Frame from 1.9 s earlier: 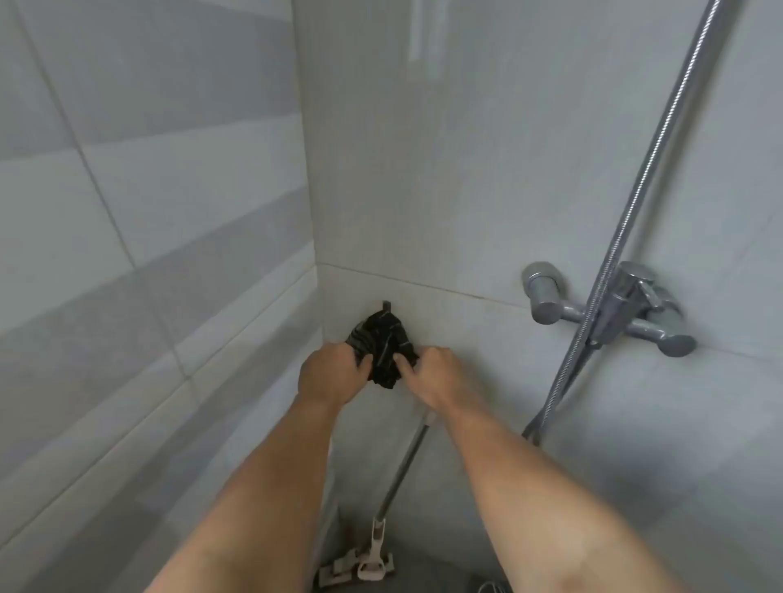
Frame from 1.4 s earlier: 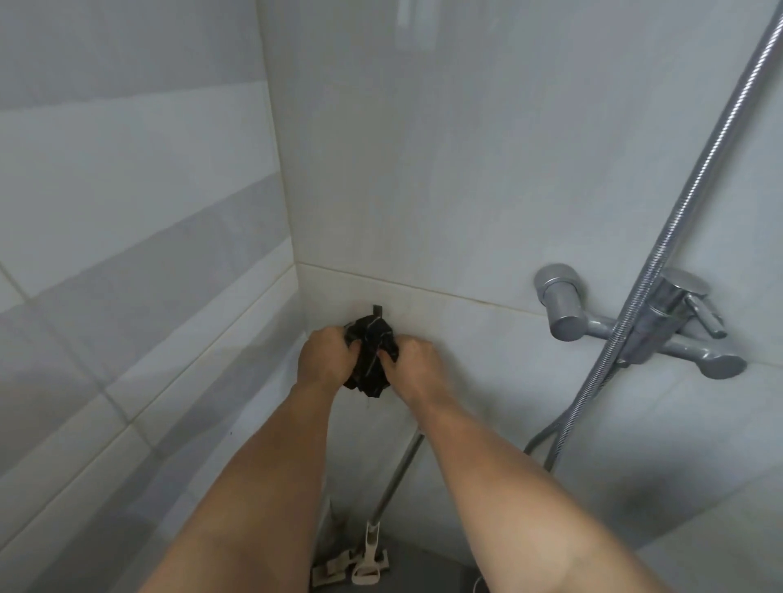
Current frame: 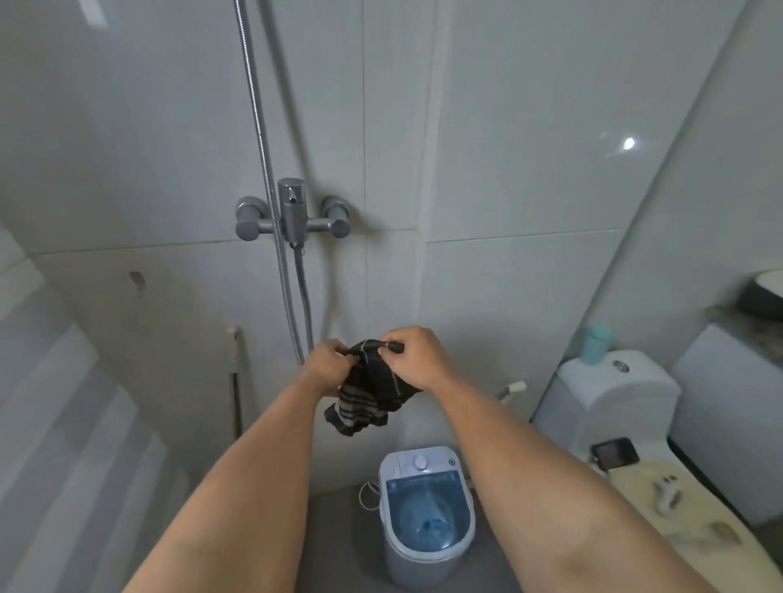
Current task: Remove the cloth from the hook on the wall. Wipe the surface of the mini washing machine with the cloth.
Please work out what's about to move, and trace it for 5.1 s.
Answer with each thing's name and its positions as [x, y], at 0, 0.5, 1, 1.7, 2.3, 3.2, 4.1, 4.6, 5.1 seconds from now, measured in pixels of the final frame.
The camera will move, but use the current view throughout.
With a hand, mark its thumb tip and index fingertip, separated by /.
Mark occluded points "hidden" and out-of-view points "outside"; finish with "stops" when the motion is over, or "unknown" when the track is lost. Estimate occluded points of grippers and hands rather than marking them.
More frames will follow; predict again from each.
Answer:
dark plaid cloth: [369, 385] [413, 395] [401, 449] [386, 471] [382, 465] [385, 466] [389, 457] [393, 457] [378, 470]
left hand: [354, 356]/[352, 359] [398, 381]/[407, 375] [371, 454]/[374, 448] [380, 500]/[387, 490] [384, 512]/[394, 492] [405, 552]/[387, 490] stops
right hand: [385, 351]/[378, 351] [419, 408]/[413, 375] [398, 444]/[398, 445] [394, 487]/[389, 458] [388, 475]/[385, 455] [397, 476]/[391, 458] [399, 471]/[395, 456] [405, 468]/[400, 456] [390, 476]/[386, 468]

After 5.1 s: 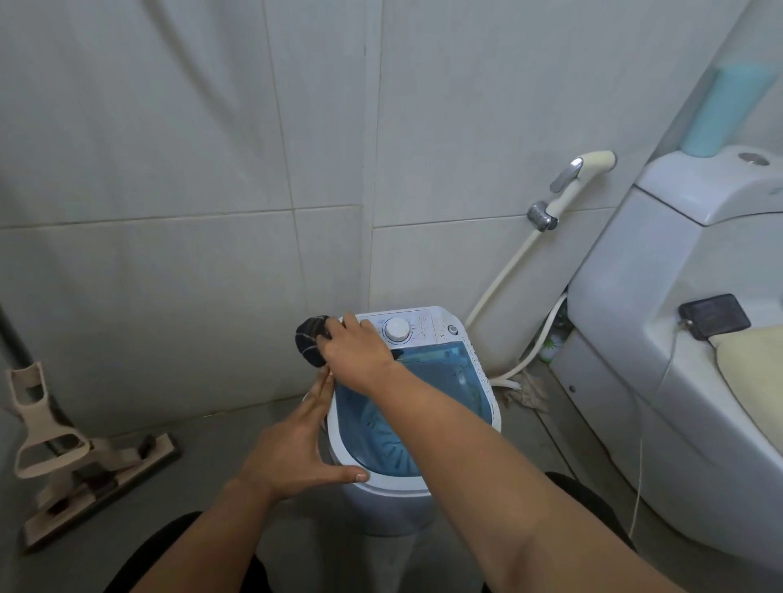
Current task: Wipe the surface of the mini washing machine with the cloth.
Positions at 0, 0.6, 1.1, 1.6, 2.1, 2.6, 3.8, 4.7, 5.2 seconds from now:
dark plaid cloth: [316, 340] [398, 306] [414, 320] [422, 306] [419, 303] [450, 315] [496, 386] [450, 449] [377, 480]
left hand: [370, 473]/[335, 363] [369, 477]/[335, 363] [370, 478]/[336, 362] [370, 478]/[335, 362] [373, 475]/[337, 359] [371, 478]/[337, 362] [372, 485]/[342, 372] [367, 488]/[335, 375] [357, 485]/[329, 375]
right hand: [340, 348]/[332, 339] [418, 310]/[412, 311] [431, 346]/[423, 322] [417, 325]/[430, 303] [424, 323]/[428, 300] [451, 335]/[458, 316] [497, 406]/[496, 384] [447, 482]/[457, 445] [389, 510]/[384, 471]

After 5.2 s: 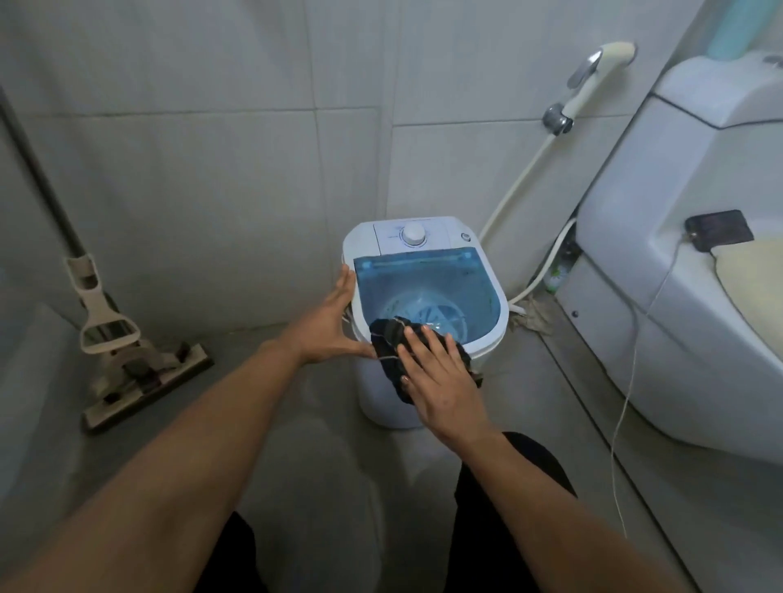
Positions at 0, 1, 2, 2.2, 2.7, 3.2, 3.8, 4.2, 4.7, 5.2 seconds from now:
dark plaid cloth: [398, 350] [354, 313] [353, 239] [356, 232] [359, 227] [374, 237] [439, 242] [462, 227] [499, 263] [499, 286]
left hand: [380, 355]/[353, 267] [365, 338]/[355, 276] [381, 353]/[349, 274] stops
right hand: [408, 373]/[404, 342] [357, 329]/[350, 294] [361, 244]/[360, 226] [340, 248]/[367, 223] [380, 240]/[372, 230] [390, 252]/[389, 248] [450, 254]/[449, 249] [463, 224]/[471, 227] [491, 254]/[490, 252] [503, 283]/[495, 281]

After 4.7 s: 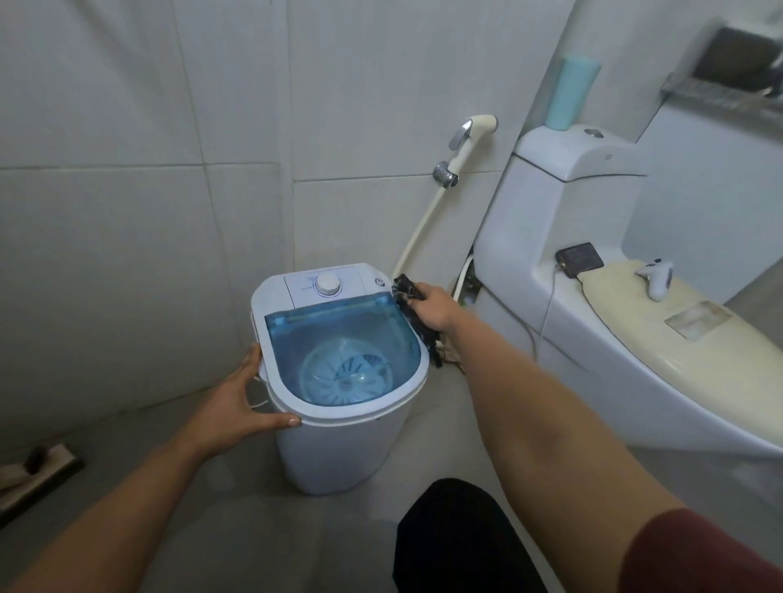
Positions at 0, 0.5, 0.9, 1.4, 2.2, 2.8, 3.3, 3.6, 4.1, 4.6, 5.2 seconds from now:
dark plaid cloth: [412, 306] [415, 328] [418, 348] [372, 392] [278, 395] [267, 324] [331, 306] [384, 295] [390, 314] [360, 354] [346, 355]
left hand: [298, 426]/[267, 338] [300, 426]/[267, 338] [299, 425]/[268, 339] [298, 424]/[267, 340] [275, 422]/[261, 346] [300, 412]/[269, 345] [301, 412]/[263, 338] [300, 413]/[263, 338] [302, 415]/[262, 332] [302, 414]/[266, 329] [300, 420]/[268, 330]
right hand: [404, 298]/[402, 296] [419, 325]/[411, 324] [417, 362]/[428, 339] [372, 425]/[380, 387] [281, 410]/[278, 384] [274, 336]/[269, 314] [342, 316]/[335, 310] [394, 306]/[391, 304] [398, 325]/[394, 313] [349, 367]/[352, 345] [341, 370]/[339, 346]

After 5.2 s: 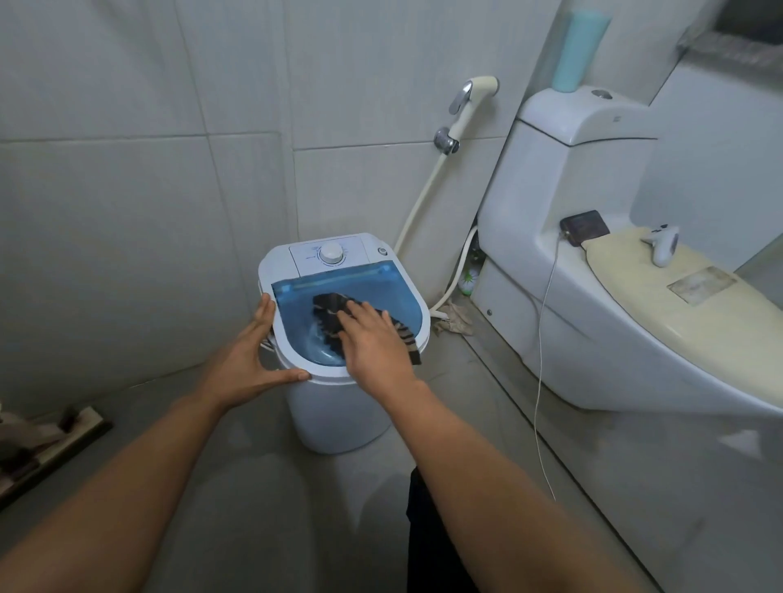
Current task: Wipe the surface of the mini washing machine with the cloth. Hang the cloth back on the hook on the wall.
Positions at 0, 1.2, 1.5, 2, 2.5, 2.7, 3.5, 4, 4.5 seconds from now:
dark plaid cloth: [349, 319] [316, 336] [302, 301] [333, 279] [404, 265] [384, 209] hidden hidden hidden
left hand: [306, 377]/[274, 295] [303, 375]/[271, 296] [308, 371]/[271, 292] [308, 375]/[272, 296] [290, 345]/[268, 290] [258, 241]/[249, 235] unknown
right hand: [344, 333]/[342, 311] [306, 351]/[307, 325] [293, 312]/[291, 292] [336, 288]/[327, 274] [408, 246]/[403, 255] [392, 184]/[381, 188] unknown

